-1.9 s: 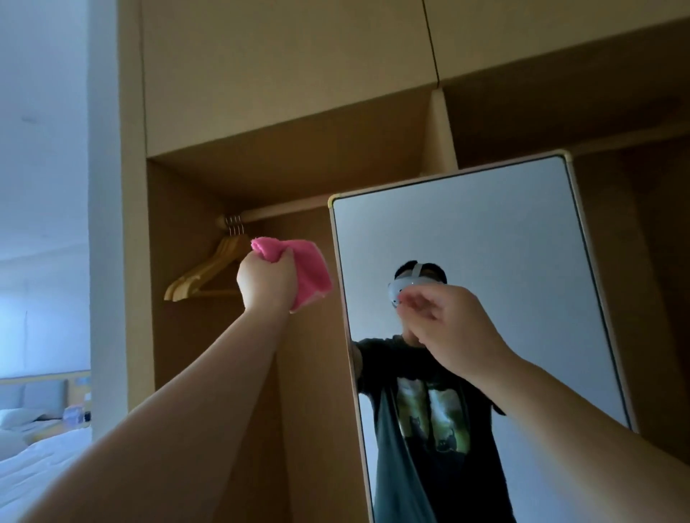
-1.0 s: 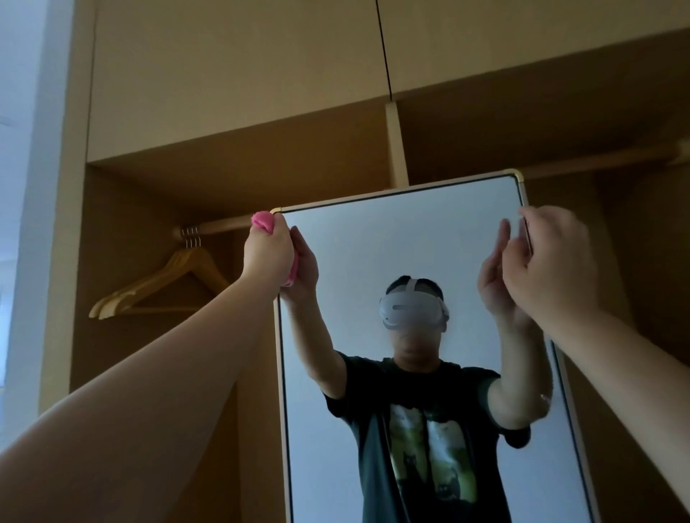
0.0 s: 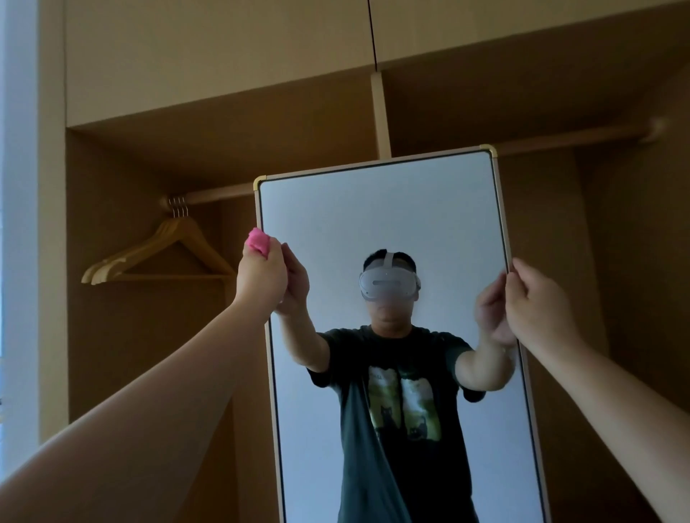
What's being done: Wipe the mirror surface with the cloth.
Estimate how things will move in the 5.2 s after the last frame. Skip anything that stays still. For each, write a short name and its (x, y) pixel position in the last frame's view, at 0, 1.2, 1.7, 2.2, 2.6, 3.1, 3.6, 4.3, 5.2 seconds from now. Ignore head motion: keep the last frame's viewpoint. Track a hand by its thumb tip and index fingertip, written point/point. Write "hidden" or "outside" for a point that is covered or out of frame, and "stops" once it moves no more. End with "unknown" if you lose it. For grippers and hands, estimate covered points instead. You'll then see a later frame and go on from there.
pink cloth: (258, 244) (266, 314) (271, 346) (274, 376) (276, 403) (279, 446) (284, 502) outside outside
left hand: (272, 240)/(271, 239) (284, 331)/(279, 310) (280, 365)/(278, 342) (288, 395)/(282, 367) (289, 426)/(280, 391) (289, 478)/(279, 424) outside/(299, 489) outside outside
right hand: (513, 270)/(507, 262) (493, 334)/(499, 334) (496, 369)/(502, 362) (499, 401)/(506, 397) (502, 432)/(512, 421) (515, 473)/(520, 453) outside/(521, 504) outside outside

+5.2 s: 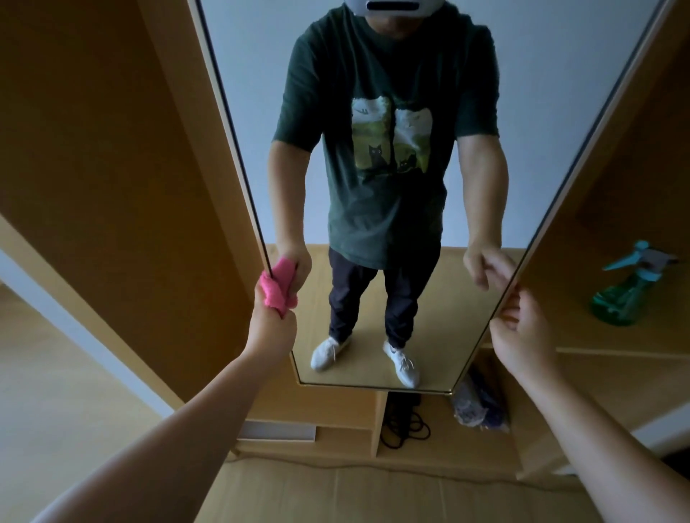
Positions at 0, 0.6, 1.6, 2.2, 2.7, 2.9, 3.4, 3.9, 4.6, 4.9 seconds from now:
pink cloth: (274, 291) (280, 325) (290, 363) (298, 384) (311, 389) (332, 387) (354, 388) (371, 389) (417, 396) (432, 398)
left hand: (281, 312)/(275, 273) (287, 346)/(280, 309) (297, 380)/(292, 348) (307, 395)/(302, 372) (332, 397)/(313, 379) (352, 397)/(330, 382) (375, 401)/(335, 387) (397, 404)/(353, 392) (436, 404)/(397, 392) (452, 407)/(412, 392)
right hand: (494, 322)/(503, 289) (495, 330)/(496, 300) (483, 343)/(483, 316) (475, 374)/(479, 342) (473, 378)/(470, 355) (473, 379)/(467, 359) (473, 382)/(470, 358) (472, 390)/(467, 358) (481, 389)/(466, 357) (482, 387)/(466, 356)

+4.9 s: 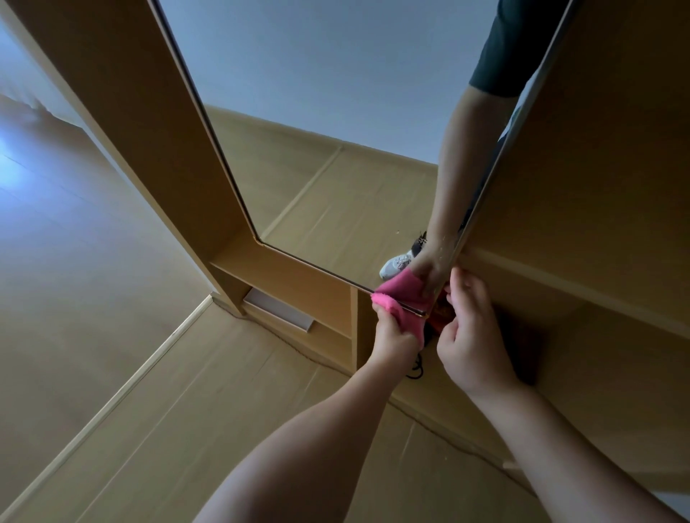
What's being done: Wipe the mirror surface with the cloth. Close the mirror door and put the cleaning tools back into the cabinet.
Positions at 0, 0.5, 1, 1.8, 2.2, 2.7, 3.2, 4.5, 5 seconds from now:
pink cloth: (399, 314) (371, 323) (196, 62) hidden hidden hidden hidden outside outside
framed full-length mirror door: (356, 135) (356, 135) (356, 135) outside outside hidden hidden hidden hidden
left hand: (417, 333)/(380, 300) (368, 355)/(365, 303) (209, 38)/(213, 19) unknown
right hand: (460, 317)/(454, 267) (460, 314)/(451, 265) (315, 34)/outside unknown

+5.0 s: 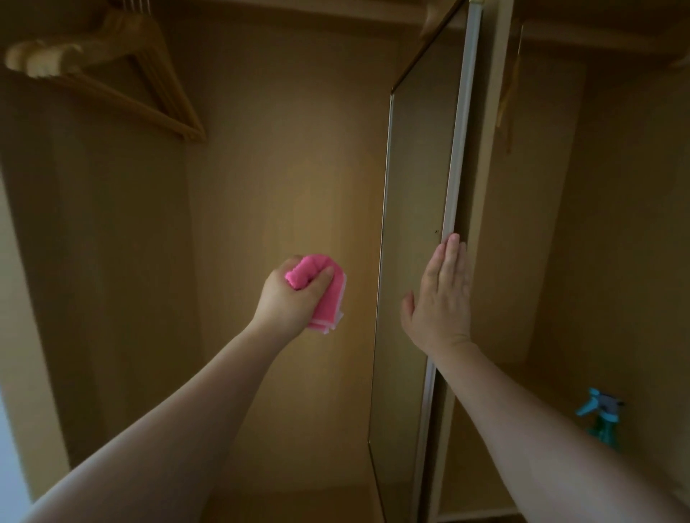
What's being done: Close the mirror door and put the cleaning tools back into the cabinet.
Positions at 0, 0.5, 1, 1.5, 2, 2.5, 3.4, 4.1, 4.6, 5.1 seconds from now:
pink cloth: (319, 290) (331, 303) (492, 354) (651, 407) (608, 391) (589, 406) (589, 478) outside outside outside
framed full-length mirror door: (414, 275) (413, 279) (457, 274) hidden hidden hidden hidden hidden hidden hidden
green spray bottle: (604, 423) (604, 423) (604, 423) (604, 423) (604, 423) (609, 428) (610, 453) outside outside outside
left hand: (331, 271)/(323, 268) (344, 284)/(337, 278) (511, 336)/(497, 323) (666, 391)/(644, 381) (616, 378)/(603, 369) (593, 393)/(580, 389) (587, 453)/(570, 448) outside outside outside
right hand: (409, 291)/(447, 242) (422, 304)/(449, 246) (590, 349)/(578, 319) outside (679, 392)/(667, 367) (603, 407)/(591, 393) (602, 424)/(592, 416) outside outside outside

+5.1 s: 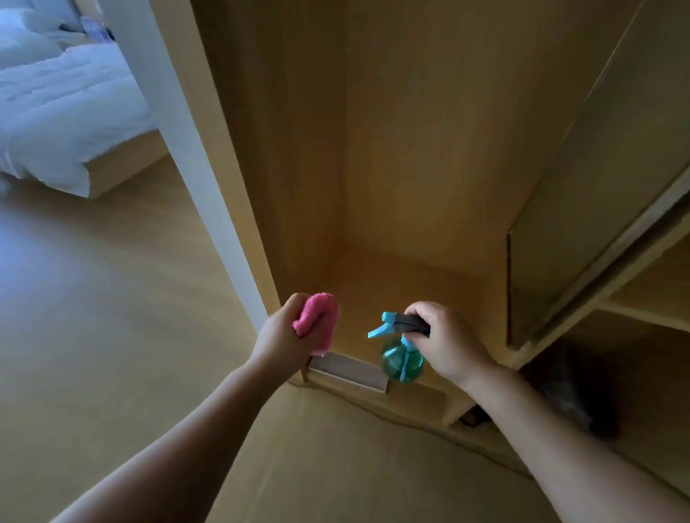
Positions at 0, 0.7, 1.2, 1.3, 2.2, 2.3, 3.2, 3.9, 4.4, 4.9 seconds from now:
pink cloth: (318, 320) (335, 403) (362, 403) (364, 402) (362, 402) (361, 401) (349, 392) (348, 375) (351, 365) (350, 365)
green spray bottle: (401, 348) (383, 421) (412, 408) (414, 404) (417, 390) stops
left hand: (332, 313)/(323, 309) (340, 404)/(338, 397) (367, 405)/(363, 397) (368, 403)/(365, 395) (365, 403)/(363, 394) (365, 402)/(362, 393) (348, 405)/(351, 385) (332, 370)/(335, 367) (336, 368)/(343, 356) (341, 380)/(340, 364)
right hand: (408, 334)/(405, 329) (387, 416)/(384, 413) (412, 402)/(411, 397) (415, 399)/(413, 393) (411, 428)/(412, 404) (410, 426)/(412, 402) (343, 407)/(344, 386) (359, 374)/(358, 371) (368, 375)/(364, 357) (361, 379)/(363, 367)

